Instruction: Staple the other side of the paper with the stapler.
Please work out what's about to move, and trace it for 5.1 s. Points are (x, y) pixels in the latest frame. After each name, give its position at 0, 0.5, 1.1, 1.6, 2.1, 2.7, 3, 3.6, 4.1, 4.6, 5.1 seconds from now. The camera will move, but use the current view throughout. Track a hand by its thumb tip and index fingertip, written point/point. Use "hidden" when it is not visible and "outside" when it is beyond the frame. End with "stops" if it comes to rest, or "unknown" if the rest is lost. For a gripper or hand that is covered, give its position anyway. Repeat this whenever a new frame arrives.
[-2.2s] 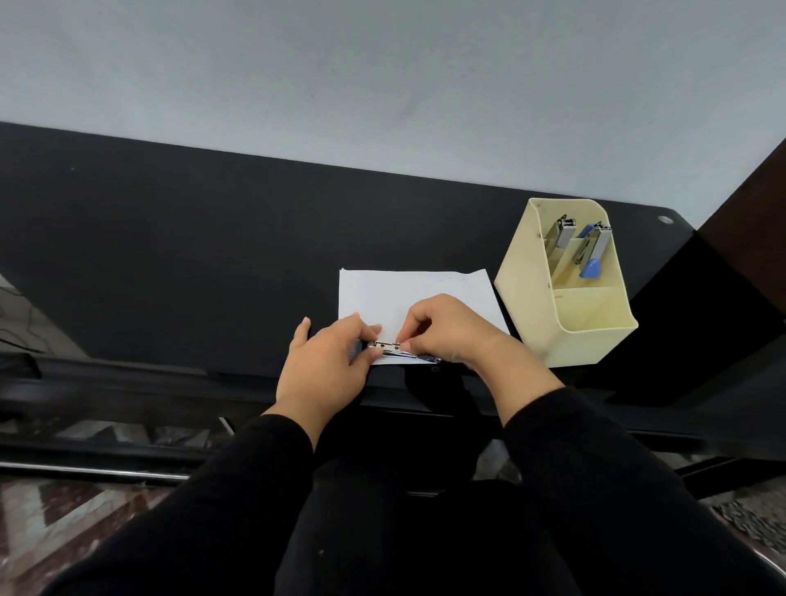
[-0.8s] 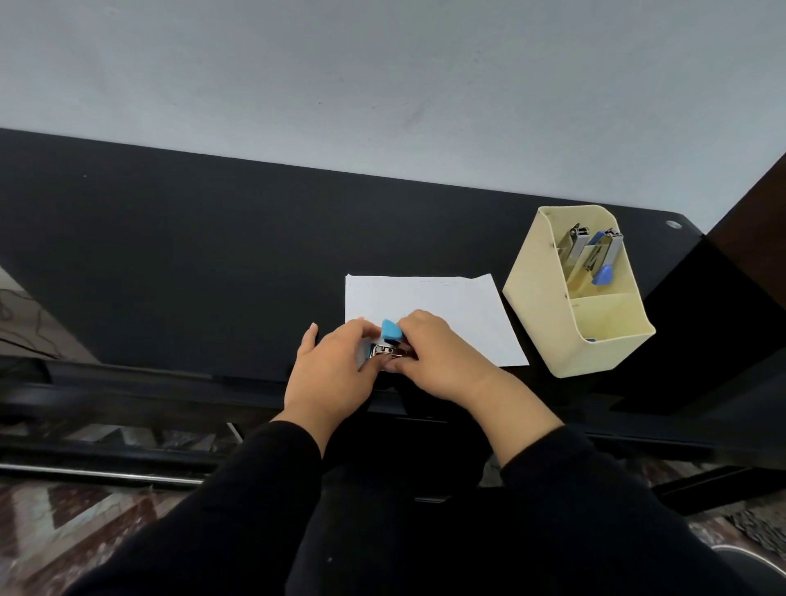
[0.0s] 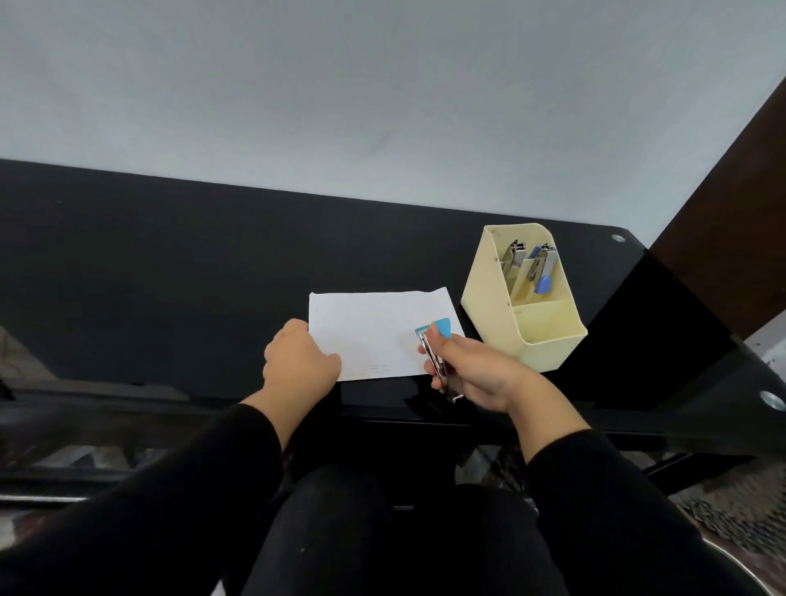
light blue stapler: (438, 356) (434, 359) (444, 355) (442, 364) (417, 368) (422, 361) (421, 362) (421, 366) (425, 368) (423, 369) (417, 372)
white paper: (383, 333) (405, 338) (409, 316) (389, 283) (385, 268) (381, 288) stops
left hand: (332, 354)/(310, 335) (380, 350)/(362, 331) (362, 358)/(364, 313) (344, 334)/(330, 299) (349, 323)/(329, 288) (356, 334)/(340, 296) (357, 333)/(339, 297) (355, 334)/(337, 297) (361, 335)/(345, 297) stops
right hand: (424, 322)/(418, 354) (418, 322)/(421, 369) (435, 330)/(427, 346) (439, 339)/(426, 353) (412, 351)/(404, 355) (416, 342)/(410, 345) (414, 345)/(406, 347) (412, 348)/(406, 354) (410, 345)/(409, 356) (415, 352)/(407, 359) (410, 355)/(404, 361)

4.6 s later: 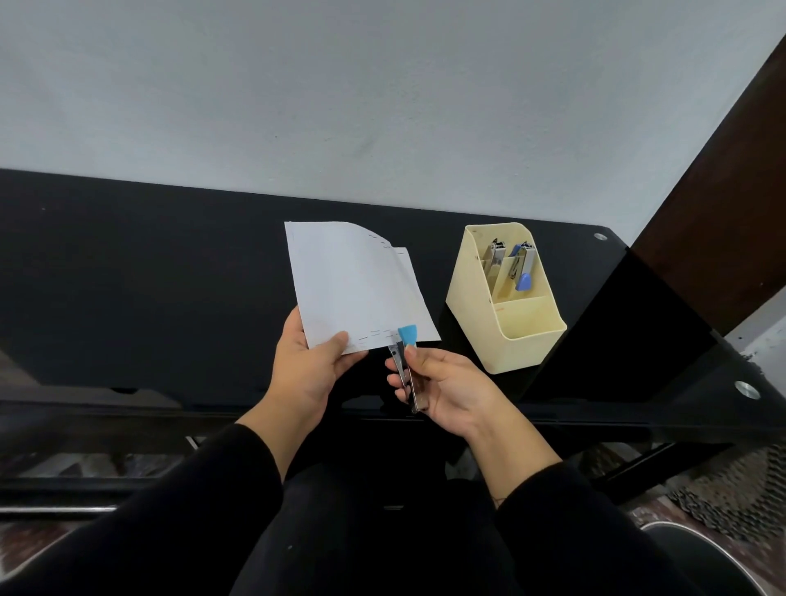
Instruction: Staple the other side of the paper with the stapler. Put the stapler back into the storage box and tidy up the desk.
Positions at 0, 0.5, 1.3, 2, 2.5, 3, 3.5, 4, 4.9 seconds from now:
light blue stapler: (407, 366) (401, 369) (405, 372) (453, 373) (517, 367) (557, 239) (513, 254) (499, 265) (496, 274)
white paper: (359, 288) (361, 287) (362, 291) (373, 336) (377, 342) (379, 332) stops
left hand: (345, 332)/(329, 295) (348, 333)/(331, 296) (345, 335)/(330, 299) (325, 372)/(326, 352) (322, 372)/(292, 324) (380, 354)/(363, 319) stops
right hand: (398, 350)/(391, 356) (394, 352)/(388, 358) (398, 349)/(387, 360) (449, 390)/(446, 382) (514, 378)/(525, 354) (554, 251)/(544, 225) (515, 265)/(501, 244) (488, 281)/(493, 258) (529, 258)/(522, 227)

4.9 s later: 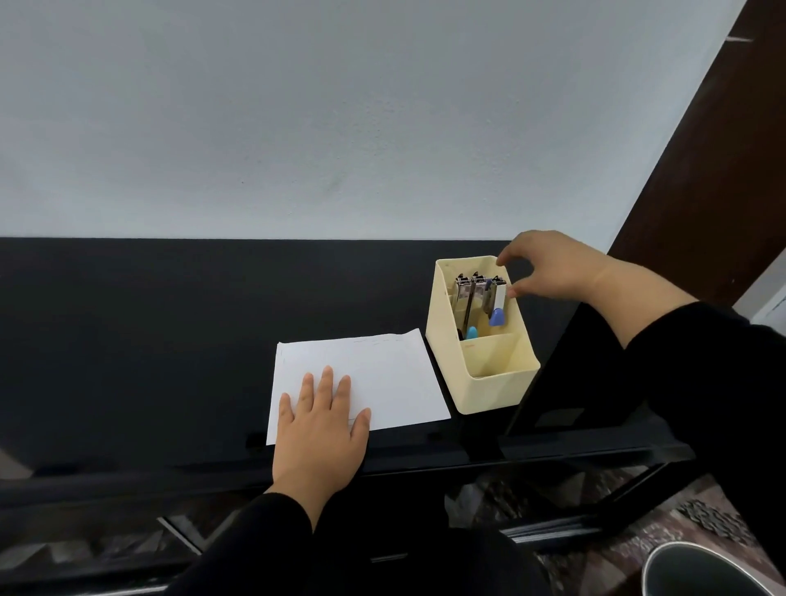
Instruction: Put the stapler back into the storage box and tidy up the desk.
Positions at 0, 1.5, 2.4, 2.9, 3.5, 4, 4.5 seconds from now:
purple-blue stapler: (496, 302) (431, 284) (350, 392) (368, 401) (354, 403) (362, 409) (362, 407)
left hand: (361, 403)/(342, 364) (364, 402)/(336, 361) (349, 394)/(356, 404) (348, 397)/(344, 396) (352, 399)/(338, 396) (350, 404)/(341, 410) (352, 403)/(339, 407)
right hand: (503, 289)/(493, 257) (431, 259)/(442, 261) (337, 383)/(368, 408) (401, 369)/(386, 373) (365, 393)/(366, 392) (336, 399)/(372, 386) (351, 395)/(372, 390)

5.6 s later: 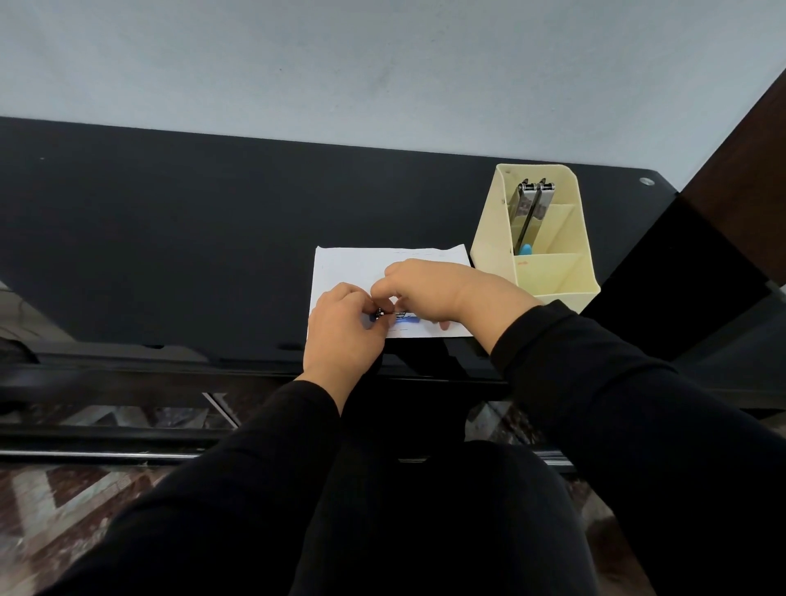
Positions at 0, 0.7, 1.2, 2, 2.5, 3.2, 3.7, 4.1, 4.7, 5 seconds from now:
left hand: (388, 312)/(380, 315) (389, 313)/(376, 316) (388, 310)/(377, 310) (393, 304)/(379, 284) (547, 353)/(563, 318) outside outside outside outside outside
right hand: (398, 305)/(390, 318) (417, 303)/(405, 310) (405, 295)/(400, 296) (460, 298)/(453, 301) (679, 383)/(668, 371) outside outside outside outside outside

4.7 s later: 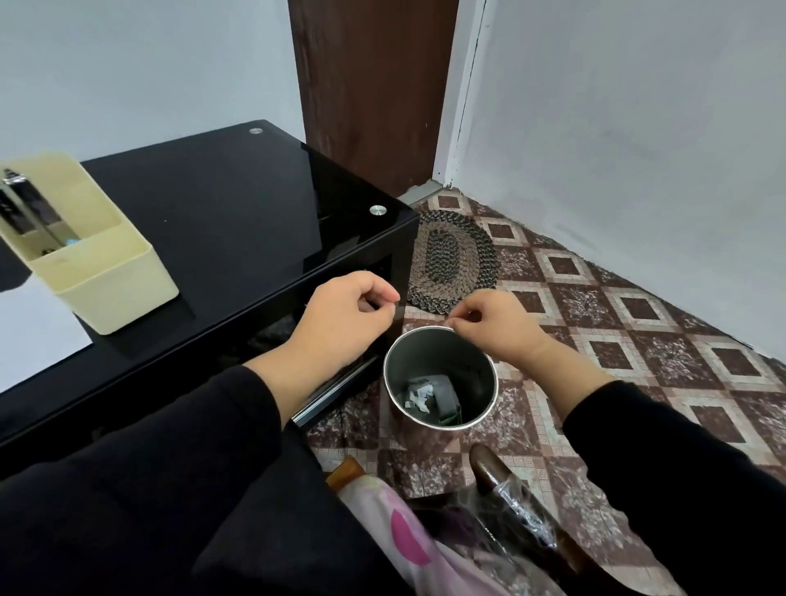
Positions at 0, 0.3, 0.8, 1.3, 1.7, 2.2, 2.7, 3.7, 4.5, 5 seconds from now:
left hand: (392, 305)/(403, 300) (318, 313)/(327, 301) (17, 369)/(24, 351) outside outside outside outside outside outside outside
right hand: (450, 318)/(447, 324) (370, 316)/(371, 318) (136, 331)/(135, 337) (2, 308)/(44, 300) (64, 336)/(99, 311) (100, 338)/(93, 309) (97, 300)/(96, 292) outside outside outside

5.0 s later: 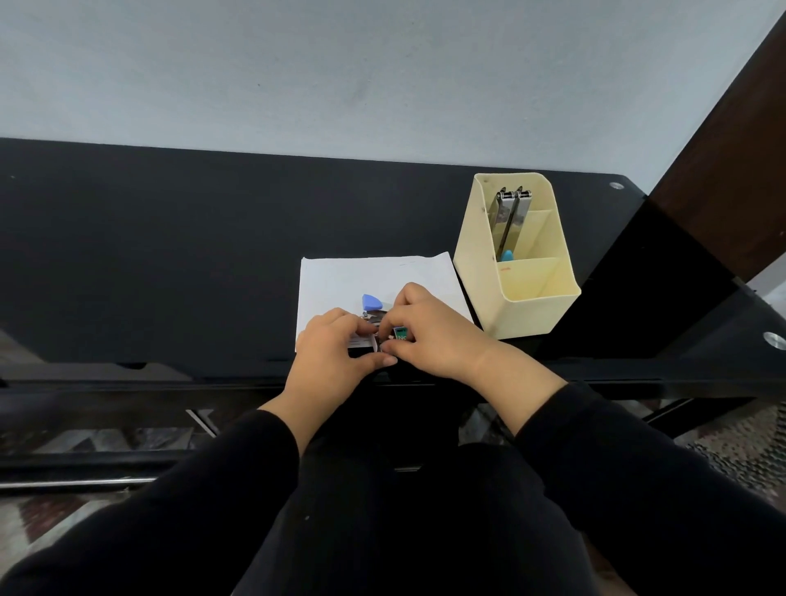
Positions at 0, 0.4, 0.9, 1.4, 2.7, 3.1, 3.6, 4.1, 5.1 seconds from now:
green and blue staple box: (393, 337) (388, 344) (385, 340) (375, 344) (412, 339) (417, 336) (404, 340) (435, 306) hidden
left hand: (398, 355)/(377, 329) (398, 353)/(377, 329) (397, 352)/(375, 329) (395, 352)/(375, 329) (397, 352)/(379, 323) (384, 350)/(379, 326) (383, 350)/(383, 332) (385, 347)/(380, 324) (365, 327)/(347, 313)
right hand: (377, 342)/(377, 338) (388, 327)/(389, 335) (387, 337)/(385, 339) (390, 340)/(387, 327) (406, 324)/(409, 308) (420, 348)/(409, 323) (397, 355)/(388, 329) (426, 318)/(423, 293) (422, 290)/(420, 280)

